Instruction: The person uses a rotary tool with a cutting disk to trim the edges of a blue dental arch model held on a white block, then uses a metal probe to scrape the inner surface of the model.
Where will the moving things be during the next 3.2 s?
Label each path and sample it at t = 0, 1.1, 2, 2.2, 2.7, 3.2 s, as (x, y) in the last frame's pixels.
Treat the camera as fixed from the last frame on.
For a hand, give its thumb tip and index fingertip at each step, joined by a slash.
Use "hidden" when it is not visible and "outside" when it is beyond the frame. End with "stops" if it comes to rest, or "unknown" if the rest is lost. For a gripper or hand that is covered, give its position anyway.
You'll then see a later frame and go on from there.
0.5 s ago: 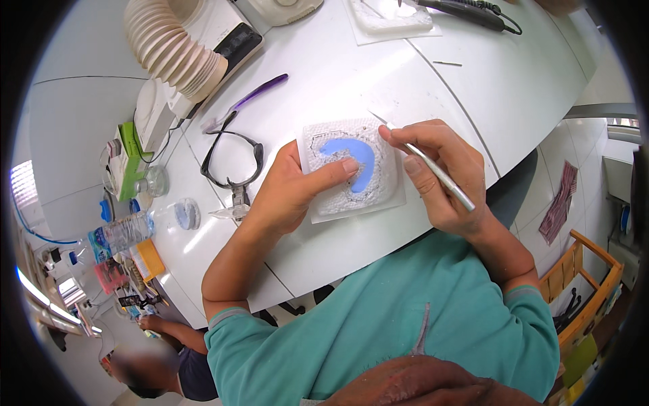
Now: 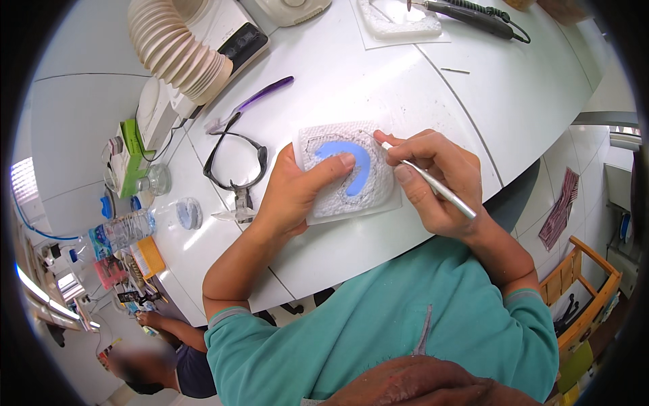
silver metal scalpel-like probe: (424, 176) (413, 180) (410, 190) (408, 189) (405, 184) (427, 171)
left hand: (352, 159)/(354, 141) (348, 146)/(338, 127) (310, 125)/(335, 135) (309, 127)/(332, 136) (311, 123)/(338, 132) (281, 118)/(339, 121)
right hand: (400, 167)/(394, 153) (396, 172)/(388, 150) (390, 172)/(383, 157) (390, 167)/(382, 157) (385, 168)/(381, 154) (401, 161)/(394, 145)

